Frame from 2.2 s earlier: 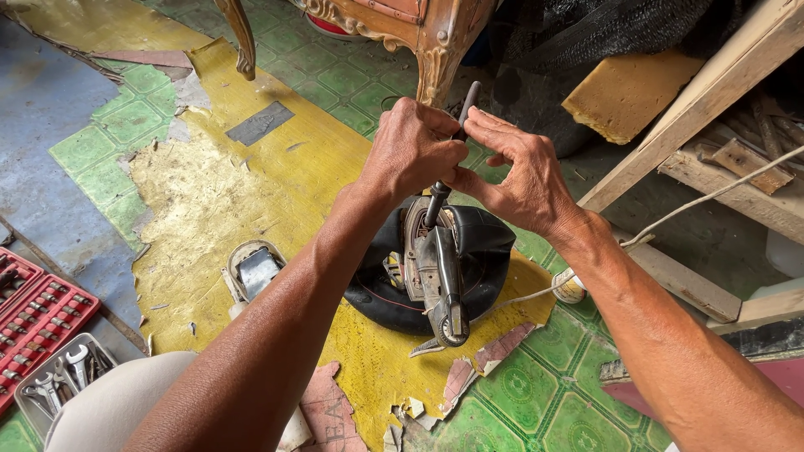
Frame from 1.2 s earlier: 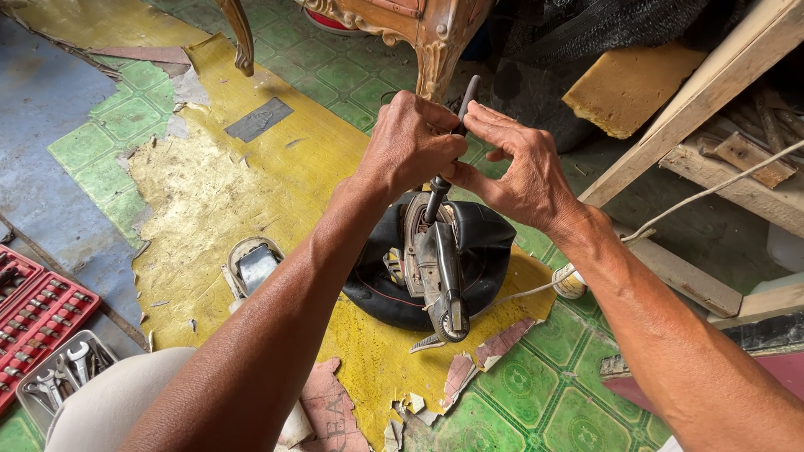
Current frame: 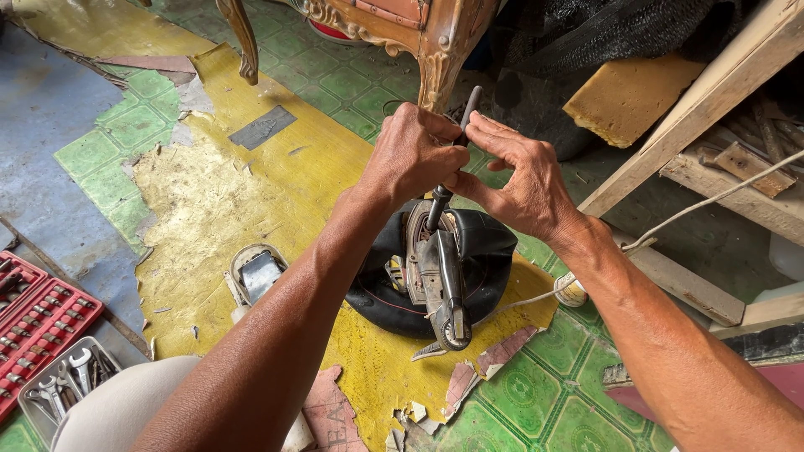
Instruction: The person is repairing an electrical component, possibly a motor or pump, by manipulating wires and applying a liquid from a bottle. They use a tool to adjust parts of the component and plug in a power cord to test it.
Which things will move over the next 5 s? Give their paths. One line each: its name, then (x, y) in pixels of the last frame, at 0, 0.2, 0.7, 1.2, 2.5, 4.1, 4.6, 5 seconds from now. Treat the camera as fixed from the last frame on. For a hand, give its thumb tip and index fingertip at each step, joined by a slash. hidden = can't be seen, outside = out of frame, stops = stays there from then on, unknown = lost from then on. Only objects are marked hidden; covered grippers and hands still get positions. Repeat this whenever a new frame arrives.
dark metal T-handle rod: (460, 139) (460, 139) (459, 138) (458, 138) (458, 138) (453, 152) (444, 190) (455, 149)
left hand: (456, 158)/(458, 141) (456, 157)/(456, 141) (453, 156)/(451, 152) (452, 154)/(450, 156) (458, 149)/(457, 148) (516, 58)/(508, 49) unknown
right hand: (448, 186)/(465, 125) (448, 185)/(465, 126) (445, 182)/(462, 124) (445, 181)/(461, 123) (444, 181)/(461, 123) (447, 181)/(466, 123) (450, 182)/(458, 158) (450, 179)/(466, 122)

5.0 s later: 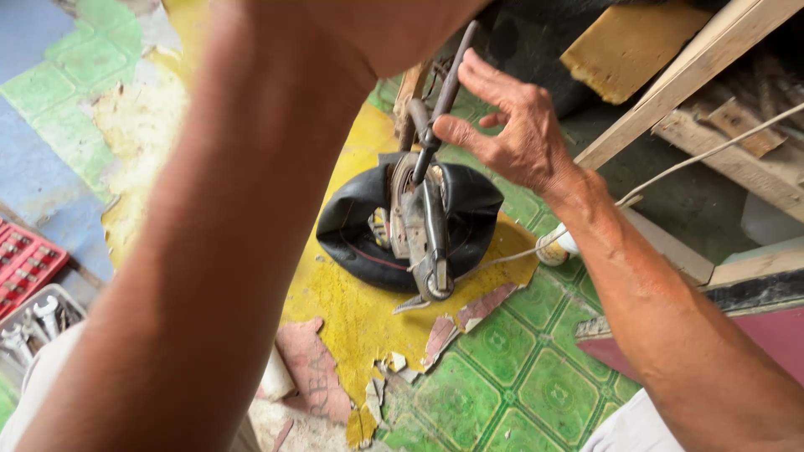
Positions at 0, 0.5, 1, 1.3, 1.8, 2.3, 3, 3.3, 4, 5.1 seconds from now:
right hand: (439, 128)/(459, 67) (434, 135)/(444, 65) (433, 137)/(450, 65) (436, 136)/(450, 65) (441, 140)/(456, 62) (457, 121)/(458, 60) (454, 124)/(457, 65) (455, 119)/(457, 65) (520, 64)/(512, 88) (484, 87)/(477, 96)

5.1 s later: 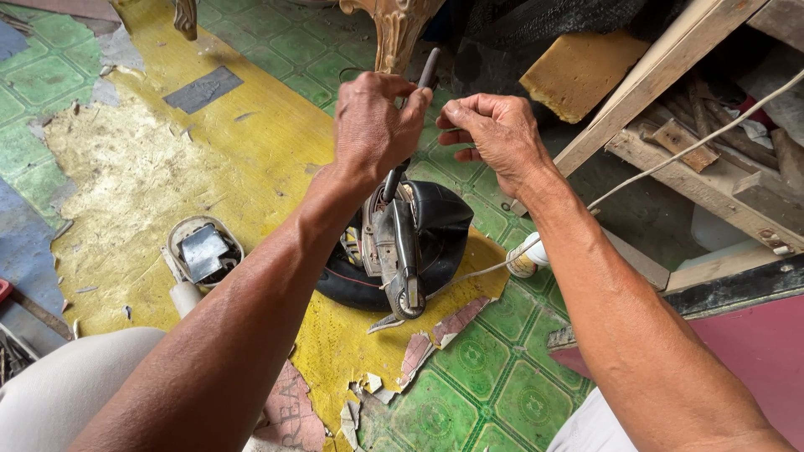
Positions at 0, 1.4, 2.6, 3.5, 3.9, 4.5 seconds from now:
left hand: (424, 89)/(416, 90) (411, 98)/(411, 100) (412, 98)/(412, 92) (411, 100)/(412, 95) (412, 100)/(413, 95) (414, 108)/(411, 100)
right hand: (450, 108)/(444, 116) (440, 126)/(421, 85) (442, 124)/(421, 83) (440, 128)/(421, 85) (440, 128)/(422, 84) (417, 136)/(422, 85)

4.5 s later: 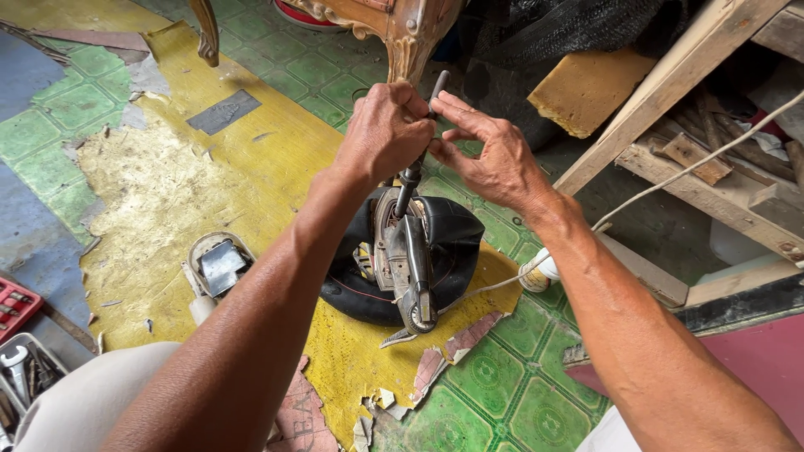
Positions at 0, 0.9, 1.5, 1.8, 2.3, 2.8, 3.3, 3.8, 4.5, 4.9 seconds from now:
left hand: (424, 127)/(421, 119) (429, 107)/(422, 117) (427, 110)/(421, 116) (428, 108)/(421, 115) (446, 118)/(421, 115) (444, 119)/(424, 114) (435, 124)/(426, 112) stops
right hand: (428, 153)/(432, 104) (432, 158)/(431, 104) (429, 176)/(428, 102) (428, 164)/(425, 94) stops

